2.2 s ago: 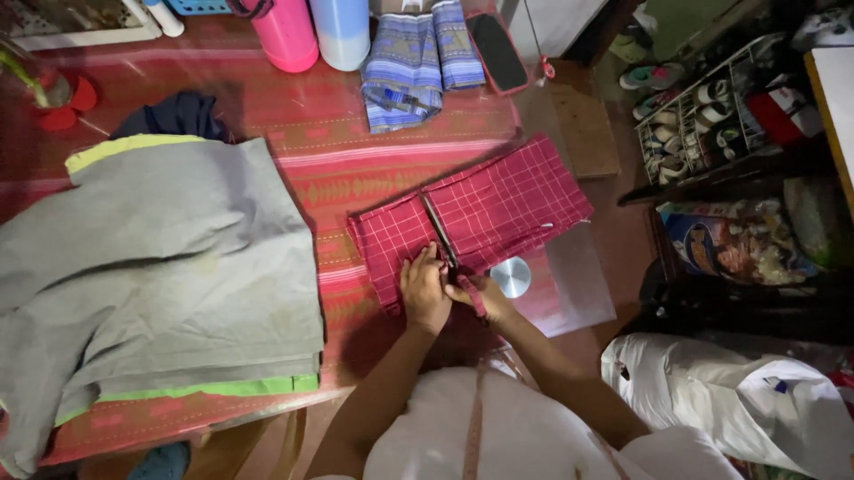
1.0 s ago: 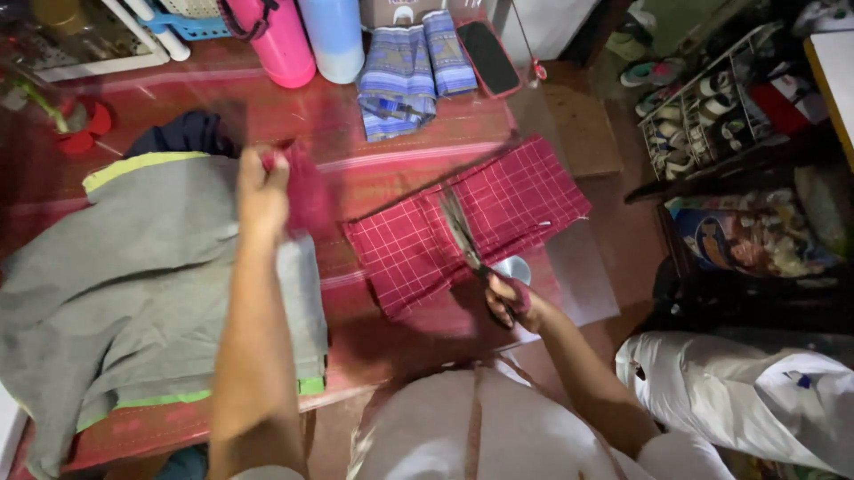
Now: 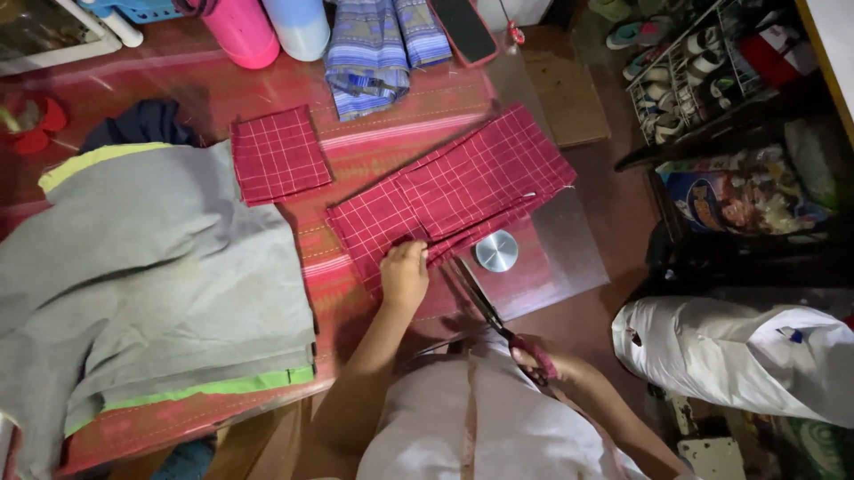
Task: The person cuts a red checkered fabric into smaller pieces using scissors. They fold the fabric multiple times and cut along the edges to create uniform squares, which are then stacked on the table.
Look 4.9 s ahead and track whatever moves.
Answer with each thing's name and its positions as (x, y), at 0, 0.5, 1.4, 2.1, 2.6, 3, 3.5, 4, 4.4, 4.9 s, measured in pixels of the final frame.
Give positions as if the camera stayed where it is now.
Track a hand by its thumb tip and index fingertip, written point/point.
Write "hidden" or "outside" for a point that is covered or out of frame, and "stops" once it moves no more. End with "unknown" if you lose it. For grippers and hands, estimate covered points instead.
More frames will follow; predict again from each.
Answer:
large scissors: (499, 327) (497, 325) (484, 311) (471, 298) (465, 295) (467, 292) (451, 271) (443, 252) (436, 249) (418, 224)
left hand: (421, 252)/(425, 245) (436, 270)/(429, 256) (430, 266)/(435, 263) (430, 269)/(435, 263) (430, 266)/(433, 263) (434, 263)/(434, 262) (434, 264)/(433, 259) (428, 260)/(425, 258) (424, 258)/(425, 255) (415, 256)/(414, 252)
right hand: (512, 353)/(521, 358) (507, 345)/(508, 348) (471, 325)/(475, 321) (450, 310)/(457, 301) (458, 319)/(461, 316) (469, 304)/(469, 314) (449, 287)/(450, 296) (430, 273)/(442, 272) (436, 266)/(449, 290) (407, 238)/(420, 259)

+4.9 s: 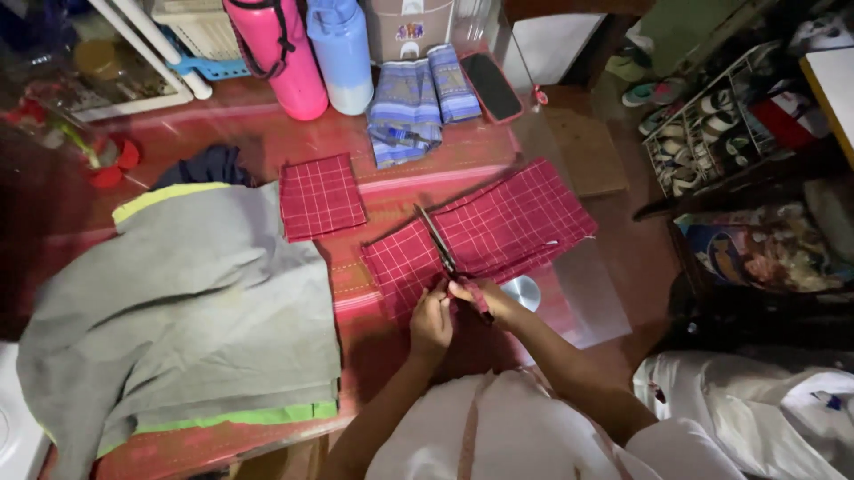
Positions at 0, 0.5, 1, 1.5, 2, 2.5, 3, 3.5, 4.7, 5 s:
large scissors: (451, 267) (455, 267) (456, 273) (456, 271) (455, 270) (456, 271) (485, 302) (520, 363) (494, 332) (484, 311)
red checkered fabric square: hidden (418, 264) (312, 152) (330, 173) (330, 132) (325, 192) stops
left hand: (447, 297)/(445, 293) (398, 253)/(399, 255) (320, 141)/(327, 136) (311, 207)/(313, 201) (317, 136)/(318, 117) (351, 222)/(346, 207) (448, 302)/(437, 271) (465, 311)/(460, 296) (460, 307)/(462, 302) (458, 312)/(461, 303)
right hand: (440, 280)/(451, 300) (448, 284)/(470, 303) (451, 287)/(467, 298) (454, 289)/(462, 295) (452, 287)/(464, 295) (456, 286)/(465, 298) (490, 327)/(490, 325) (528, 393)/(528, 402) (486, 358)/(486, 357) (472, 332)/(475, 328)

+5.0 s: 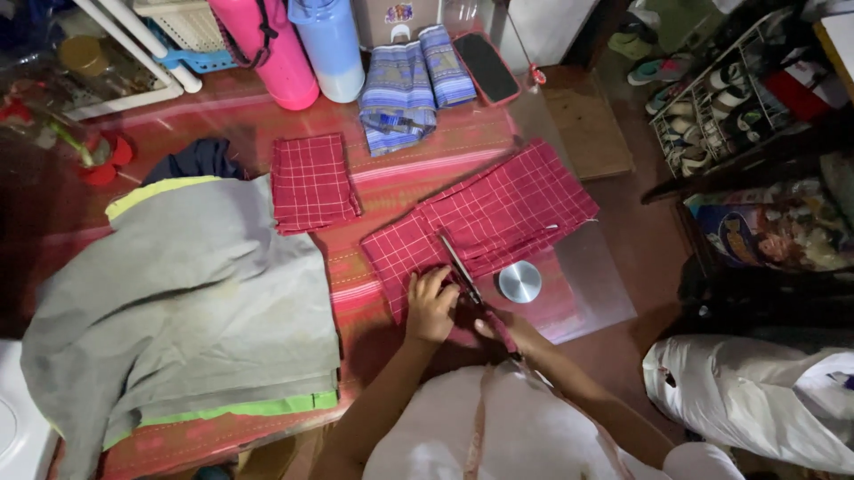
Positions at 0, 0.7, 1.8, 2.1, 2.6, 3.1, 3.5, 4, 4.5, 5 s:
large scissors: (476, 296) (454, 266) (436, 241) (437, 233) (501, 215) (489, 214) stops
long folded red checkered fabric: (484, 224) (482, 220) (489, 212) (502, 201) stops
red checkered fabric square: hidden hidden hidden hidden hidden hidden hidden (364, 291) (387, 279) (378, 279)
left hand: (455, 299)/(457, 290) (456, 301)/(457, 288) (458, 294)/(455, 292) (455, 323)/(446, 315) (379, 288)/(359, 273) (375, 281)/(370, 281) (331, 303)/(329, 290) (375, 286)/(363, 269) (373, 278)/(360, 280) (349, 267)/(339, 265)
right hand: (465, 318)/(471, 313) (454, 295)/(467, 289) (447, 269)/(461, 289) (450, 284)/(479, 282) (523, 265)/(533, 251) (398, 262)/(378, 251) (359, 267)/(358, 266) (384, 264)/(382, 267) (422, 247)/(424, 240) (426, 240)/(429, 234)

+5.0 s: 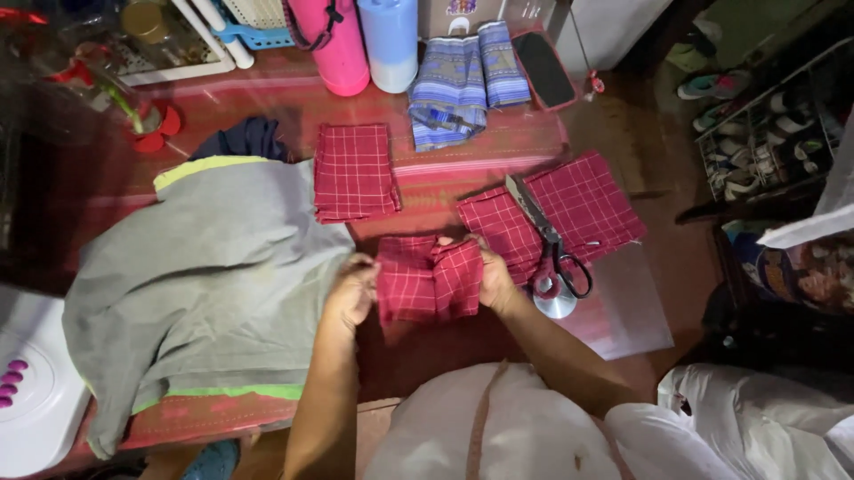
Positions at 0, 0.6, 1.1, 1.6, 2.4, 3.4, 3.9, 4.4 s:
red checkered fabric square: (407, 277) (376, 243) (410, 277) (412, 280) (403, 276) (416, 266) (415, 265) hidden
red checkered fabric square: (458, 277) (511, 269) (524, 271) (509, 270) (523, 272) (523, 270) (508, 283) (419, 261)
left hand: (381, 263)/(371, 260) (339, 235)/(351, 238) (431, 330)/(438, 324) (458, 319)/(436, 269) (435, 324)/(427, 270) (393, 274)/(377, 247) (449, 337)/(452, 289) (453, 352)/(456, 317)
right hand: (461, 245)/(466, 239) (529, 248)/(522, 237) (560, 255)/(550, 254) (587, 249)/(535, 269) (545, 264)/(541, 255) (538, 273)/(532, 266) (478, 289)/(493, 265) (437, 244)/(428, 222)

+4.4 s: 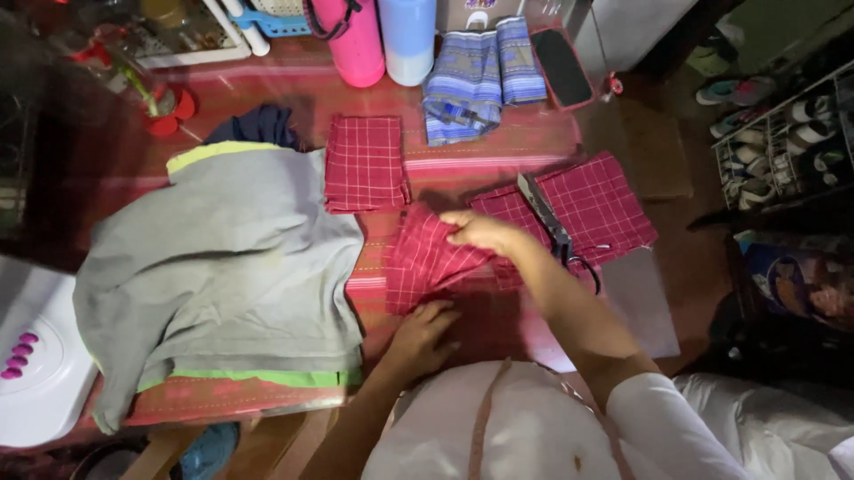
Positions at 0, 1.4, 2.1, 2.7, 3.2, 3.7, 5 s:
red checkered fabric square: (427, 256) (426, 267) (426, 272) (419, 265) (424, 271) (421, 273) (423, 262)
left hand: (457, 349)/(462, 314) (398, 270)/(402, 261) (393, 277)/(390, 243) (382, 276)/(373, 263) (387, 263)/(379, 259) (380, 261)/(372, 252) (396, 276)/(390, 247)
right hand: (446, 240)/(438, 218) (458, 283)/(454, 271) (451, 299)/(455, 294) (433, 262)/(421, 235) (425, 276)/(416, 250) (432, 241)/(436, 241) (434, 315)/(434, 310)

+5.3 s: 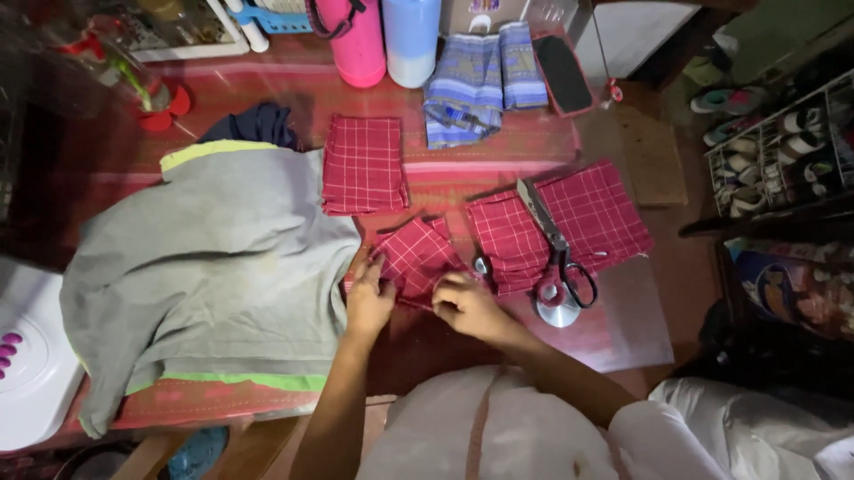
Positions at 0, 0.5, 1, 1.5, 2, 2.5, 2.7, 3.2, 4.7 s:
left hand: (395, 282)/(385, 251) (387, 279)/(389, 246) (377, 259)/(363, 228) (383, 270)/(373, 262) (367, 258)/(364, 252) (372, 283)/(360, 273) (370, 284)/(364, 277) (386, 305)/(378, 281) (432, 296)/(445, 275)
right hand: (432, 306)/(436, 307) (434, 316)/(435, 309) (408, 294)/(402, 268) (419, 331)/(403, 292) (423, 359)/(399, 316) (460, 274)/(468, 267) (458, 271)/(459, 262) (457, 281)/(445, 255) (444, 333)/(428, 318)

